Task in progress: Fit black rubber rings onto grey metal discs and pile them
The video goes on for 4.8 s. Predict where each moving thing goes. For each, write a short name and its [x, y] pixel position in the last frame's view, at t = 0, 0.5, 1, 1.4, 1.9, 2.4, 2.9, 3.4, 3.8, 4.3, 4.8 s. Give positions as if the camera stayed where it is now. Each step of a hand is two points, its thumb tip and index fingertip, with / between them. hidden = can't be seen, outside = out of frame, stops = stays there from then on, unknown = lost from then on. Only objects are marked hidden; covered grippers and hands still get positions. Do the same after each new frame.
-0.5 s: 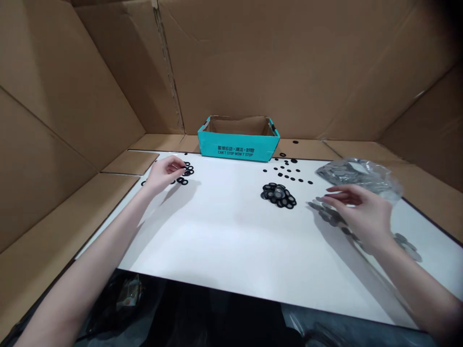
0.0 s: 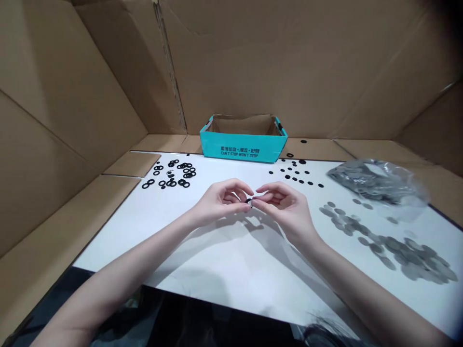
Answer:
black rubber ring: [248, 200] [249, 203] [249, 209] [249, 212] [246, 215] [247, 213] [250, 209] [247, 212] [247, 214] [248, 211] [248, 209]
grey metal disc: [251, 202] [250, 205] [249, 210] [249, 213] [246, 216] [247, 214] [250, 210] [247, 212] [246, 214] [248, 211] [248, 209]
left hand: [253, 210]/[251, 197] [254, 207]/[252, 198] [251, 209]/[254, 200] [253, 212]/[248, 206] [251, 220]/[250, 212] [251, 221]/[250, 211] [257, 212]/[250, 201] [250, 217]/[254, 206] [247, 219]/[258, 211] [250, 216]/[255, 207] [246, 212]/[255, 207]
right hand: [247, 200]/[257, 194] [249, 206]/[255, 199] [250, 213]/[258, 204] [249, 215]/[267, 210] [248, 217]/[266, 210] [253, 214]/[272, 214] [252, 210]/[272, 209] [253, 212]/[264, 212] [252, 214]/[266, 212] [255, 211]/[273, 212] [257, 210]/[267, 212]

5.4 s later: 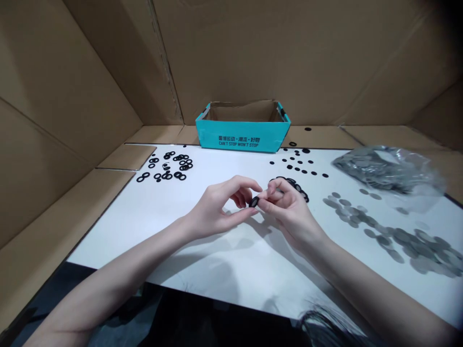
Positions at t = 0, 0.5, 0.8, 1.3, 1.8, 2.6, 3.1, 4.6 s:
black rubber ring: [254, 202] [248, 201] [249, 199] [255, 203] [252, 202] [249, 199] [286, 195] hidden
grey metal disc: [254, 202] [248, 201] [249, 200] [255, 203] [252, 202] [276, 197] [286, 195] hidden
left hand: [256, 210]/[259, 197] [246, 204]/[256, 193] [251, 204]/[258, 192] [262, 218]/[265, 189] [264, 221]/[263, 185] [256, 207]/[266, 194] [211, 167]/[211, 152] [187, 163]/[194, 158]
right hand: [256, 199]/[271, 195] [254, 200]/[271, 201] [255, 200]/[270, 200] [256, 198]/[268, 197] [253, 201]/[263, 198] [244, 208]/[262, 191] [289, 184]/[293, 176] [333, 190]/[338, 197]

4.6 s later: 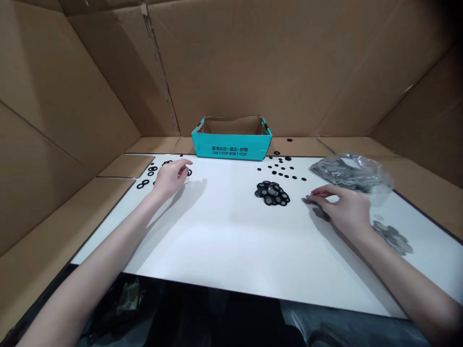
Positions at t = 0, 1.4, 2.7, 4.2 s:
black rubber ring: [179, 173] [240, 196] [240, 205] [238, 203]
grey metal disc: [309, 198] [240, 197] [240, 206] [238, 203]
left hand: [185, 171]/[191, 166] [243, 195]/[236, 182] [239, 206]/[241, 202] [240, 206]/[242, 197]
right hand: [308, 190]/[314, 197] [240, 200]/[245, 192] [241, 208]/[253, 198] [242, 204]/[250, 199]

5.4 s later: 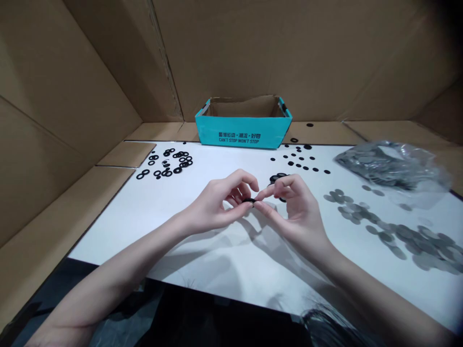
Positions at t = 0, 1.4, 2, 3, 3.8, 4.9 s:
black rubber ring: [249, 200] [251, 198] [249, 200] [250, 202] [285, 186] hidden
grey metal disc: [249, 201] [251, 199] [249, 201] hidden [285, 186] hidden
left hand: [252, 207]/[253, 196] [250, 200]/[265, 191] [251, 204]/[260, 191] [258, 212]/[272, 185] [210, 173]/[211, 146] [170, 173]/[167, 173]
right hand: [256, 200]/[275, 197] [257, 199]/[272, 192] [257, 202]/[273, 199] [252, 202]/[264, 193] [291, 180]/[287, 168] [358, 206]/[358, 202]

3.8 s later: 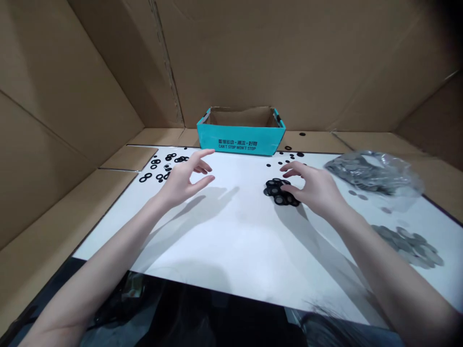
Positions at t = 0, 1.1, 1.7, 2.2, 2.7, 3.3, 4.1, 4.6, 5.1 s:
black rubber ring: hidden [169, 177] [178, 166] [245, 192] [248, 195] [249, 197] [249, 202] stops
grey metal disc: hidden [342, 210] [344, 197] [263, 197] [250, 197] [250, 200] [249, 204] stops
left hand: [212, 177]/[213, 153] [173, 177]/[169, 176] [181, 168]/[175, 167] [249, 195]/[244, 185] [255, 202]/[249, 189] [252, 199]/[250, 187] [252, 202]/[247, 191] [251, 201]/[244, 194] [250, 207]/[250, 193]
right hand: [286, 184]/[282, 173] [346, 210]/[346, 205] [349, 197]/[349, 199] [262, 194]/[265, 195] [253, 193]/[256, 191] [252, 201]/[258, 193] [253, 205]/[265, 193] [253, 205]/[268, 198] [250, 208]/[263, 199]

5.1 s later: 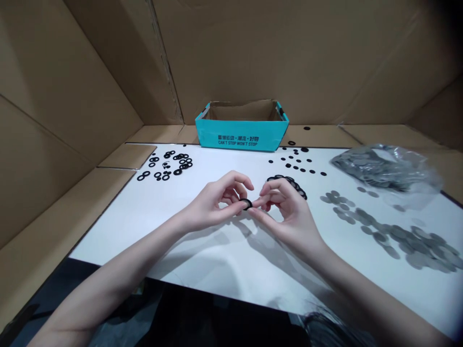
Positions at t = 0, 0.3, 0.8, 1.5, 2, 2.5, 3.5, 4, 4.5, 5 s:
left hand: [249, 206]/[249, 191] [248, 209]/[252, 197] [247, 213]/[249, 204] [247, 210]/[255, 202] [245, 216]/[255, 212] [247, 214]/[250, 206] [246, 216]/[255, 202] [242, 214]/[256, 205] [245, 215]/[255, 208] [255, 220]/[259, 194]
right hand: [250, 207]/[263, 198] [250, 212]/[264, 201] [250, 214]/[265, 205] [252, 213]/[263, 200] [251, 216]/[261, 204] [252, 209]/[276, 201] [249, 211]/[262, 197] [248, 213]/[262, 203] [249, 209]/[274, 204] [253, 207]/[264, 195]

